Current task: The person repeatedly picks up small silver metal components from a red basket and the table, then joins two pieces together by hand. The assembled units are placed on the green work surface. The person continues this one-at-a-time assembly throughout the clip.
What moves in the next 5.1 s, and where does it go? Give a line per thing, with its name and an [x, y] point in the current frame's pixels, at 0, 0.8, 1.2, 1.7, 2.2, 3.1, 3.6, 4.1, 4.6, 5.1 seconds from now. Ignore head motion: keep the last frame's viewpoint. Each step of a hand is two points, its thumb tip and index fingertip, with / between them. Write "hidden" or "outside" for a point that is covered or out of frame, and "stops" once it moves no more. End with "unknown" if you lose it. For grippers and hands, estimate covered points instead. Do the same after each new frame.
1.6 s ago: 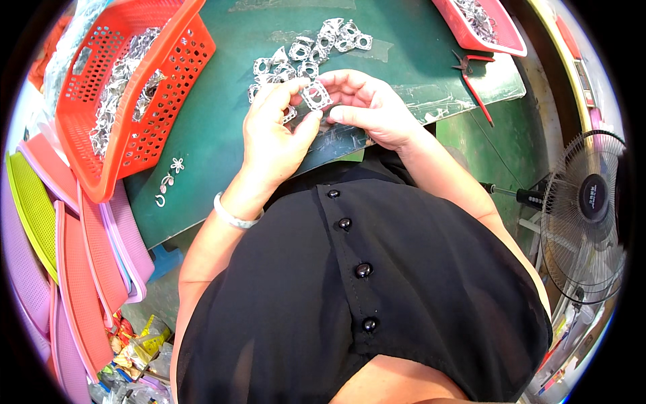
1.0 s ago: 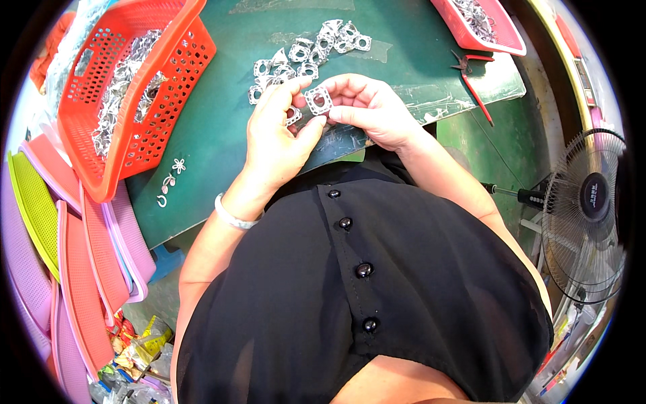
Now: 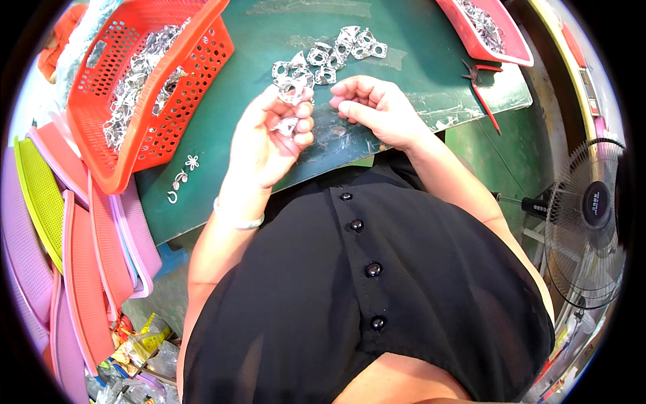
silver square-top ring: hidden [310, 102] [316, 89] [319, 94] [317, 97] [279, 102] [284, 130] [288, 119] [292, 120] [289, 126]
silver square-top ring: hidden [304, 86] hidden hidden hidden [304, 86] [304, 89] [312, 98] [318, 102] [303, 94]
left hand: [266, 85]/[305, 91] [252, 90]/[249, 71] [309, 110]/[303, 84] [323, 115]/[307, 86] [320, 115]/[310, 83] [266, 103]/[288, 100] [287, 106]/[292, 97] [320, 116]/[306, 86] [324, 119]/[310, 89] [291, 91]/[311, 95]
right hand: [341, 107]/[333, 93] [318, 104]/[320, 97] [329, 96]/[327, 95] [330, 108]/[323, 103] [329, 114]/[317, 106] [316, 92]/[315, 78] [316, 96]/[311, 89] [324, 98]/[312, 97] [323, 105]/[309, 99] [323, 108]/[310, 99]

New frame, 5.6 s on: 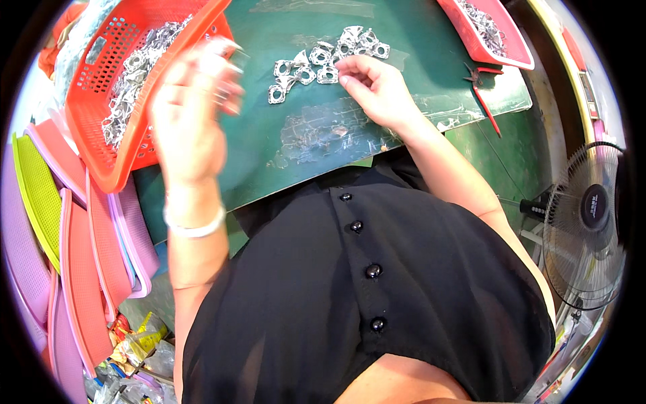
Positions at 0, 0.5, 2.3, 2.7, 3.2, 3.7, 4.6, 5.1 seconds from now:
silver square-top ring: [327, 75] [327, 80] [318, 110] [310, 106] [284, 96] hidden hidden hidden
silver square-top ring: [305, 75] [305, 75] [305, 75] [305, 75] [305, 75] [301, 74] [311, 102] [441, 18]
left hand: [202, 60]/[217, 49] [230, 64]/[223, 48] [326, 127]/[308, 86] [312, 115]/[309, 89] [261, 91]/[297, 89] [120, 48]/[99, 39] [311, 114]/[314, 96] [295, 99]/[287, 75]
right hand: [340, 81]/[335, 68] [333, 89]/[331, 70] [335, 124]/[324, 75] [336, 122]/[328, 75] [337, 115]/[325, 81] [319, 88]/[307, 76] [332, 120]/[325, 98] [441, 23]/[442, 8]

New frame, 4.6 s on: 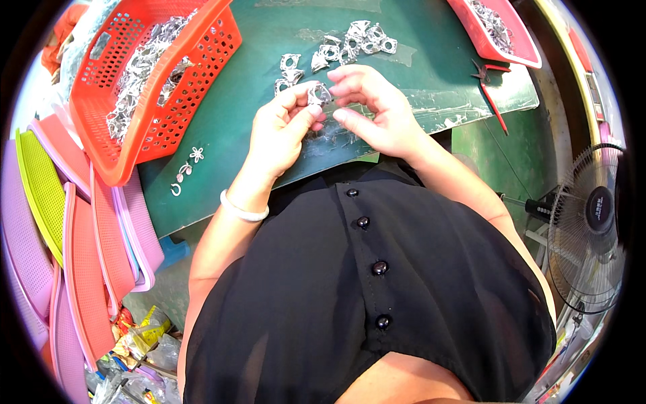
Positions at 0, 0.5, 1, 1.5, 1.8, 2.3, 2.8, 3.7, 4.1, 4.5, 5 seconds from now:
silver square-top ring: [320, 95] [451, 15] hidden hidden hidden hidden hidden hidden hidden hidden hidden
silver square-top ring: [319, 63] [319, 63] [318, 60] [343, 86] [348, 86] [349, 94] [350, 97] [342, 98] [328, 102] [322, 116] [312, 129]
silver square-top ring: hidden hidden hidden hidden hidden hidden hidden hidden [351, 55] [349, 56] [347, 70]
left hand: [320, 107]/[323, 90] [304, 92]/[296, 68] [308, 65]/[306, 55] [323, 87]/[335, 72] [332, 101]/[333, 67] [331, 109]/[333, 97] [332, 105]/[339, 105] [327, 106]/[337, 106] [330, 108]/[335, 89] [316, 106]/[328, 95] [317, 96]/[327, 97]
right hand: [340, 113]/[334, 91] [451, 20]/[452, 6] [462, 23]/[466, 7] [346, 104]/[332, 72] [353, 102]/[344, 59] [359, 106]/[345, 57] [358, 106]/[350, 54] [357, 100]/[347, 48] [364, 85]/[360, 47] [352, 63]/[350, 43] [350, 81]/[343, 46]

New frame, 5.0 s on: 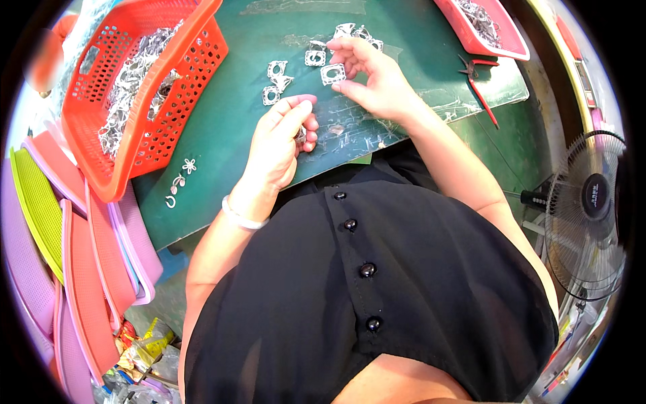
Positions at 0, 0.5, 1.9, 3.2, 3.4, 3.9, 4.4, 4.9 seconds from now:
silver square-top ring: [301, 135] [302, 131] [307, 135] [305, 133] [303, 136] [296, 145] [289, 152] [280, 154]
silver square-top ring: [333, 74] [326, 95] hidden hidden hidden hidden hidden hidden
silver square-top ring: [315, 58] [315, 58] [320, 105] [311, 93] [314, 94] [322, 94] outside outside
left hand: [305, 102]/[315, 103] [305, 101]/[314, 100] [302, 96]/[326, 105] [309, 95]/[319, 93] [314, 99]/[318, 93] [322, 115]/[320, 102] [295, 122]/[303, 113] [286, 125]/[292, 116]
right hand: [336, 86]/[328, 50] [335, 108]/[326, 54] [328, 117]/[311, 56] [324, 103]/[308, 55] [330, 107]/[318, 56] [336, 99]/[324, 58] outside outside

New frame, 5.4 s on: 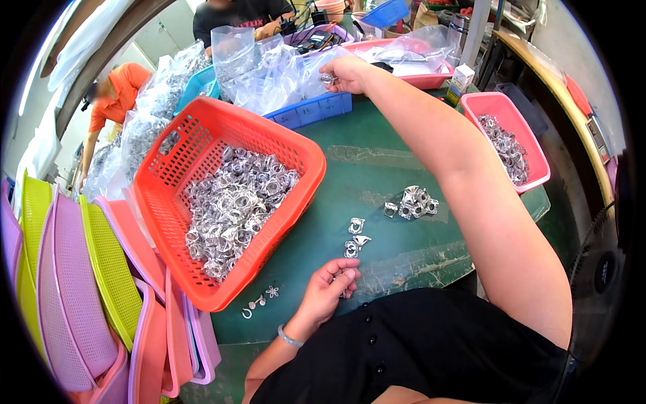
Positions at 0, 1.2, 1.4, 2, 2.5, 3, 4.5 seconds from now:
silver square-top ring: hidden [352, 292] [359, 294] [369, 283] [376, 287] hidden [380, 294]
silver square-top ring: [391, 209] [391, 209] [391, 209] [381, 243] [390, 253] [394, 254] [389, 260]
left hand: [351, 273]/[357, 263] [360, 270]/[367, 263] [367, 272]/[374, 265] [377, 255]/[379, 247] [388, 262]/[391, 250] [393, 267]/[393, 249] [392, 271]/[388, 250]
right hand: [319, 70]/[320, 73] [498, 144]/[496, 126] [425, 200]/[417, 177] [392, 243]/[380, 225] [401, 261]/[396, 226] [402, 263]/[401, 226] [411, 252]/[413, 226]

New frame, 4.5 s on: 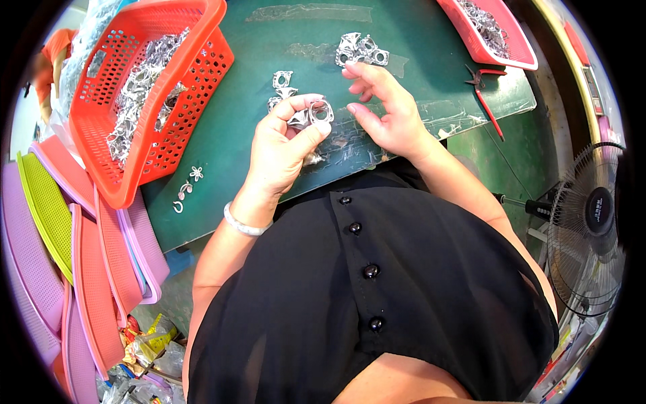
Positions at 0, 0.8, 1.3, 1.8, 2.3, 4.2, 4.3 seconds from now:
silver square-top ring: [313, 159] [320, 187] [316, 181] [311, 174] [192, 161] hidden hidden
silver square-top ring: [298, 119] [258, 146] [254, 157] [272, 170] [188, 143] hidden hidden
silver square-top ring: [320, 112] [275, 134] [270, 142] [275, 151] [196, 107] hidden hidden
silver square-top ring: [275, 103] [275, 103] [275, 103] [275, 103] [275, 103] [318, 116] [318, 116]
left hand: [326, 126]/[320, 102] [282, 142]/[275, 125] [272, 153]/[270, 139] [262, 154]/[276, 147] [169, 119]/[181, 106] [312, 132]/[300, 90] [312, 132]/[300, 90]
right hand: [353, 106]/[349, 66] [349, 170]/[322, 154] [334, 195]/[303, 196] [322, 176]/[294, 169] [319, 108]/[304, 95] [333, 130]/[322, 89] [333, 130]/[321, 89]

